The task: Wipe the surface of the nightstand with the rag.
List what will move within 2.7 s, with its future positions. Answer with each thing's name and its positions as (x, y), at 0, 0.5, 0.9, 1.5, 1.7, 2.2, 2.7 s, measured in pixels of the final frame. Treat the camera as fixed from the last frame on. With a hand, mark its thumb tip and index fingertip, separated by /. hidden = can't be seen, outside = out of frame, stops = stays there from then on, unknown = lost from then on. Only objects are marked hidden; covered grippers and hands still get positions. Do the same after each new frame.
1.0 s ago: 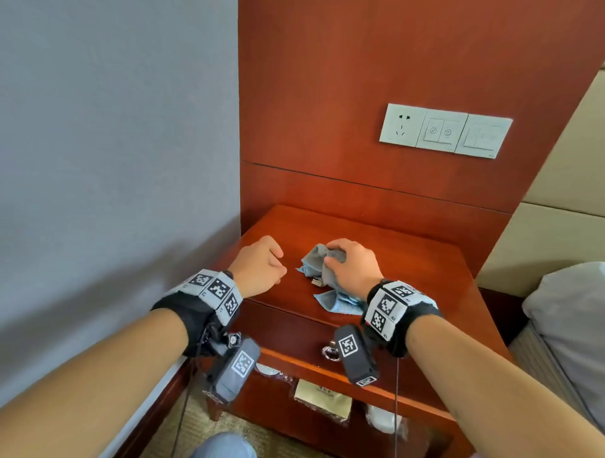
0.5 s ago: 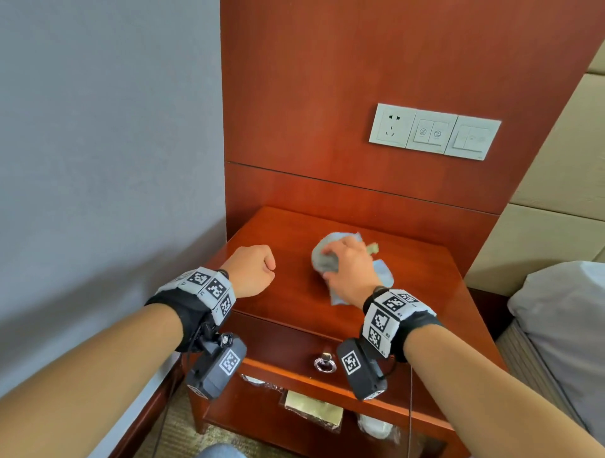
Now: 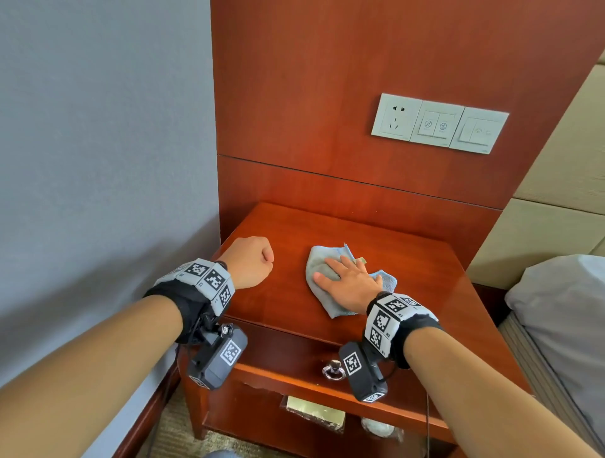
gray-blue rag: (338, 277) (245, 255) (216, 272) (315, 303) (370, 312) (457, 326) (551, 367)
left hand: (269, 260)/(273, 263) (200, 227)/(208, 228) (183, 236)/(192, 237) (275, 271)/(284, 278) (322, 285)/(330, 292) (417, 287)/(423, 297) (529, 317)/(533, 327)
right hand: (315, 274)/(325, 258) (222, 254)/(232, 249) (191, 261)/(196, 264) (297, 300)/(299, 288) (353, 308)/(353, 296) (442, 320)/(438, 308) (560, 348)/(552, 345)

